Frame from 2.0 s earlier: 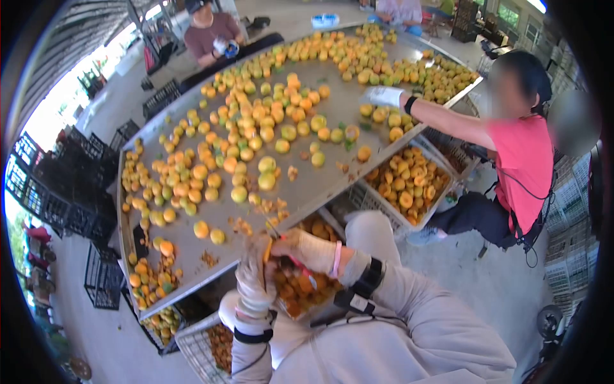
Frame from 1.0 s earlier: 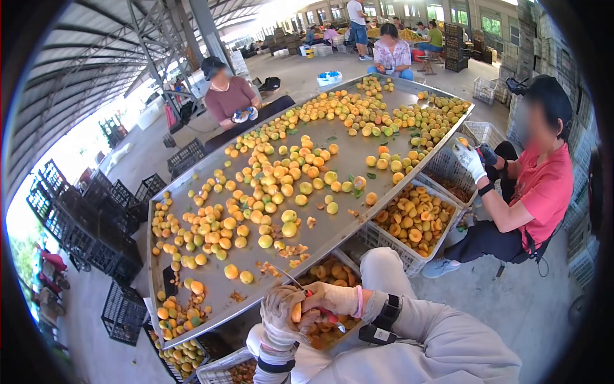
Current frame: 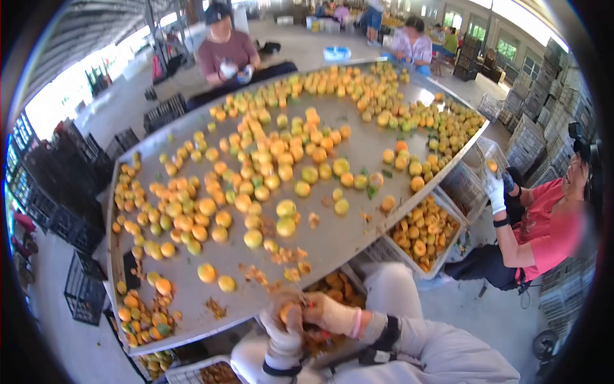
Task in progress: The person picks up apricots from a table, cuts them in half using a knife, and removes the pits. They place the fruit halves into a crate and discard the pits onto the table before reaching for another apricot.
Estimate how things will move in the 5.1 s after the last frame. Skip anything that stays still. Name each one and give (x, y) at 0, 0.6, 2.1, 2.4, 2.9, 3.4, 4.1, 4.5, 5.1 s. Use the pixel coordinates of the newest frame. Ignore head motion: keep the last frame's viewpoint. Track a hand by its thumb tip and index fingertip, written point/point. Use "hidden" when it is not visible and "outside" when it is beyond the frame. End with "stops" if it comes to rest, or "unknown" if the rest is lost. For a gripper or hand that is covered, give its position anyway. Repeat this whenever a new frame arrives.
red-handled curved knife: (308, 302) (287, 238) (357, 204) (352, 206) (423, 186) (400, 199) (312, 321) (306, 324) (312, 334)
orange apricot: (287, 312) (235, 280) hidden hidden hidden hidden hidden hidden hidden
yellow-orange apricot: (388, 204) (388, 204) (388, 204) (388, 204) (360, 207) (319, 210) (283, 305) (289, 317) (292, 312)
yellow apricot: (226, 283) (226, 283) (215, 274) (232, 239) hidden hidden hidden hidden hidden
left hand: (296, 308)/(291, 299) (213, 276)/(231, 264) (230, 283)/(219, 268) (245, 240)/(231, 220) (394, 210)/(394, 201) (326, 200)/(326, 196) (279, 325)/(294, 299) (319, 336)/(289, 310) (319, 335)/(298, 306)
right hand: (295, 317)/(290, 318) (275, 249)/(276, 249) (348, 205)/(346, 207) (349, 208)/(347, 213) (419, 175)/(415, 176) (393, 196)/(389, 200) (307, 333)/(303, 332) (296, 331)/(294, 327) (307, 354)/(299, 351)

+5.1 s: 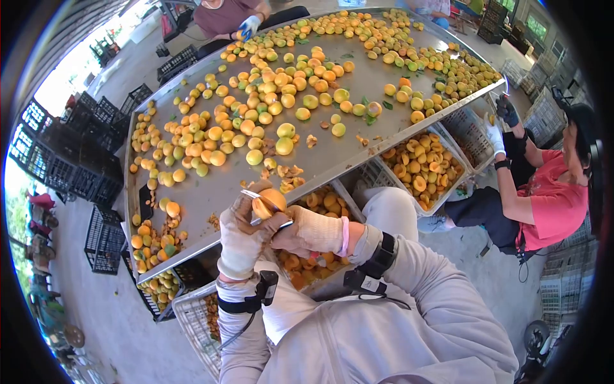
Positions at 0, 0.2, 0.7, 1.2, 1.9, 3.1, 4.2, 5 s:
red-handled curved knife: (283, 224) (310, 203) (301, 181) (285, 162) (310, 122) hidden (234, 218) hidden
yellow-orange apricot: (269, 203) (241, 194) (244, 200) (259, 187) (238, 165) hidden hidden hidden
yellow-orange apricot: (218, 157) (218, 157) (218, 157) (218, 157) (218, 157) (213, 157) (211, 203) (245, 207)
left hand: (284, 218)/(269, 188) (257, 205)/(240, 180) (228, 198)/(244, 181) (258, 194)/(268, 192) (245, 163)/(237, 155) (211, 166)/(210, 163) (187, 210)/(204, 190) (265, 214)/(241, 188)
right hand: (276, 245)/(270, 242) (297, 223)/(293, 221) (286, 174)/(277, 175) (259, 148)/(255, 142) (298, 113)/(298, 113) (201, 148)/(205, 146) (227, 226)/(228, 227) (255, 218)/(253, 208)

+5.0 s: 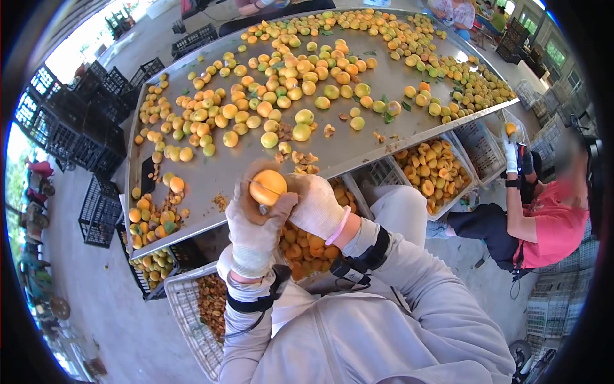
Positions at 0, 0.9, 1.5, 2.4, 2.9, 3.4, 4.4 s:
red-handled curved knife: hidden (316, 169) (331, 181) (318, 127) (320, 129) (301, 153) (293, 148)
yellow-orange apricot: (268, 187) (289, 179) (271, 187) (291, 196) (282, 176) (285, 165) (267, 196)
left hand: (295, 195)/(268, 165) (306, 191)/(287, 161) (258, 173)/(276, 169) (284, 171)/(290, 179) (273, 161)/(282, 158) (285, 168)/(280, 151) (261, 189)/(262, 184)
right hand: (275, 200)/(273, 189) (302, 180)/(295, 173) (320, 183)/(316, 183) (300, 122)/(297, 116) (314, 112)/(310, 107) (289, 161)/(281, 157) (282, 149)/(288, 150)

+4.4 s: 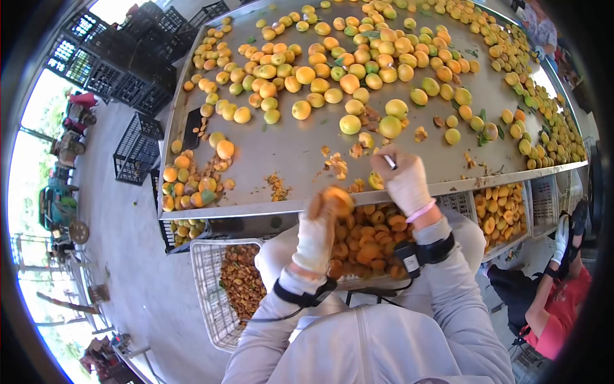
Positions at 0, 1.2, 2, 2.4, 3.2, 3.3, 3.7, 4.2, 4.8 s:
red-handled curved knife: (389, 160) (348, 196) (374, 205) (366, 194) (389, 186) (388, 183) (402, 166) (444, 144) (411, 138)
deep orange apricot: (225, 149) (328, 166) (384, 206) (383, 198) (373, 187) (376, 191) (329, 164) (347, 189) (357, 197)
left hand: (334, 200)/(336, 189) (318, 178)/(303, 137) (388, 222)/(373, 167) (400, 216)/(371, 164) (364, 204)/(363, 169) (362, 203)/(370, 170) (307, 153)/(327, 145) (328, 167)/(352, 174) (348, 166)/(354, 192)
right hand: (375, 157)/(380, 159) (340, 199)/(339, 199) (367, 211)/(362, 199) (369, 209)/(367, 196) (375, 204)/(373, 163) (376, 201)/(373, 166) (379, 171)/(373, 166) (425, 123)/(419, 112) (400, 116)/(401, 106)

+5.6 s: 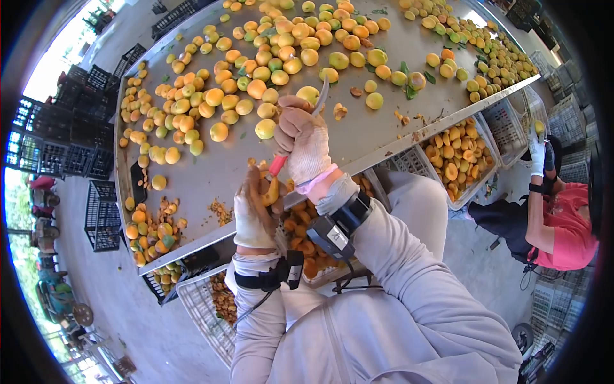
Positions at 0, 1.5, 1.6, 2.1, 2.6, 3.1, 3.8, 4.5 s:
red-handled curved knife: (305, 125) (259, 170) (270, 166) (317, 88) (330, 110) (291, 135) (269, 177) (299, 211)
deep orange apricot: (270, 190) (237, 172) (238, 184) hidden hidden hidden hidden hidden
yellow apricot: hidden hidden hidden hidden (196, 107) (206, 121) (236, 156) (266, 225)
left hand: (247, 167)/(267, 181) (234, 176)/(227, 162) (230, 187)/(229, 173) (186, 150)/(191, 149) (210, 108)/(202, 100) (189, 123)/(197, 111) (215, 154)/(229, 139) (314, 259)/(246, 196)
right hand: (287, 111)/(283, 101) (250, 170)/(254, 165) (252, 168)/(257, 167) (310, 67)/(298, 73) (317, 114)/(310, 119) (279, 140)/(277, 139) (260, 188)/(258, 187) (289, 221)/(278, 205)

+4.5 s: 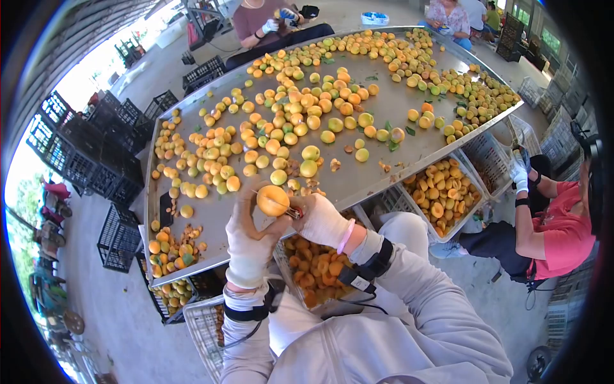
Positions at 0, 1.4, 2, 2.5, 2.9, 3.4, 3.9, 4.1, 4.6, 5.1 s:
red-handled curved knife: (294, 212) (291, 217) (293, 214) (292, 211) (308, 209) (286, 222) (287, 220) (303, 244) (301, 214) (301, 215)
yellow apricot: (272, 201) (270, 201) (276, 204) (266, 207) (257, 209) (261, 214) (270, 216) (275, 220) (285, 223) (251, 217)
left hand: (295, 218)/(264, 188) (284, 207)/(269, 193) (275, 200)/(266, 190) (259, 200)/(270, 204) (240, 203)/(265, 207) (245, 217)/(267, 209) (287, 217)/(273, 205) (288, 225)/(279, 209) (300, 234)/(279, 209) (234, 212)/(257, 202)
right hand: (287, 217)/(281, 209) (286, 220)/(283, 209) (289, 217)/(287, 207) (282, 220)/(290, 208) (319, 180)/(289, 212) (283, 235)/(289, 230) (284, 236)/(283, 229) (289, 250)/(286, 245) (283, 228)/(289, 211) (299, 228)/(300, 230)

